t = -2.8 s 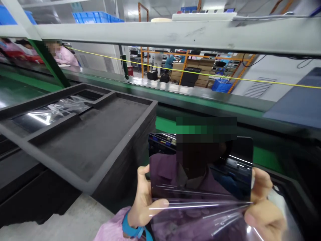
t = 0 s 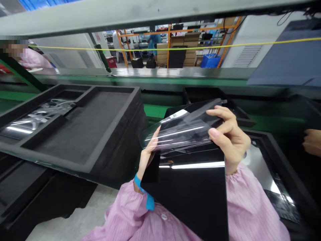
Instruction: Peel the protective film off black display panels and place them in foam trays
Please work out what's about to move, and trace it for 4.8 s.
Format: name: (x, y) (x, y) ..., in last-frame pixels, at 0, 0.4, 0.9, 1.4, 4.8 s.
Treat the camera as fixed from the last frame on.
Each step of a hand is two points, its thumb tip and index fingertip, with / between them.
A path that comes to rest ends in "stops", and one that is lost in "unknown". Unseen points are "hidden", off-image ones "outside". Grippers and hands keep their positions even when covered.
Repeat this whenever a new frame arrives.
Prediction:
black display panel: (188, 171) (169, 190) (167, 193) (173, 186) hidden
clear protective film: (181, 133) (165, 125) (163, 137) (167, 136) hidden
left hand: (158, 137)/(162, 125) (154, 138)/(157, 124) (160, 144)/(164, 128) (159, 143)/(163, 133) unknown
right hand: (212, 129)/(215, 142) (189, 140)/(198, 163) (186, 145)/(198, 172) (194, 133)/(202, 157) outside

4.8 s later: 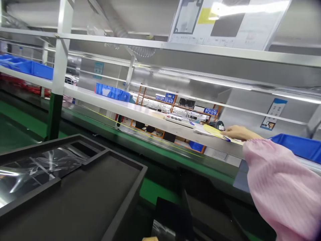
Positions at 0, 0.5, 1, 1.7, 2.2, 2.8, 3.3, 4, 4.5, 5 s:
black display panel: hidden hidden (172, 239) outside outside outside outside outside outside outside
yellow sheet of red stickers: (213, 131) (203, 130) (214, 152) (248, 226) outside outside (188, 233) (169, 220) (160, 218) (154, 222)
right hand: (220, 124)/(224, 128) (200, 125)/(203, 125) unknown

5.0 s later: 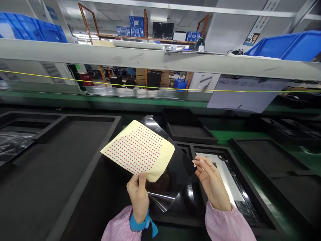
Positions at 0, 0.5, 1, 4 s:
black display panel: (171, 174) (170, 188) (167, 200) (172, 135)
clear protective film: (165, 199) (157, 208) (155, 215) hidden
yellow sheet of red stickers: (138, 151) (144, 161) (147, 171) (167, 168)
small black foam tray: (188, 127) (190, 124) (174, 119) (172, 129)
left hand: (143, 171)/(149, 173) (142, 179)/(147, 181) (139, 192)/(144, 192) (163, 177)/(164, 172)
right hand: (201, 157)/(196, 158) (185, 126)/(186, 125) (164, 130)/(164, 129) (253, 150)/(254, 150)

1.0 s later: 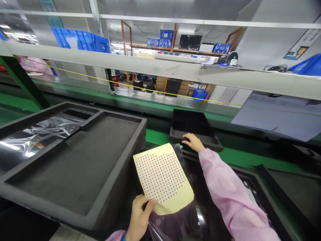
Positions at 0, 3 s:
black display panel: (181, 214) (191, 147)
yellow sheet of red stickers: (163, 177) (182, 180)
small black foam tray: (195, 130) (192, 140)
left hand: (154, 197)/(158, 198) (178, 188)/(178, 183)
right hand: (181, 139)/(182, 138) (293, 187)/(294, 186)

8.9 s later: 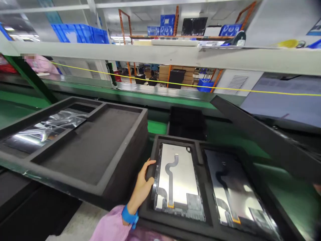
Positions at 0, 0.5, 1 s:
black two-slot foam tray: hidden (226, 190) (217, 189)
black display panel with silver back: hidden (195, 181) (182, 173)
left hand: (152, 179)/(156, 162) (163, 178)/(154, 153) (150, 169)/(153, 142)

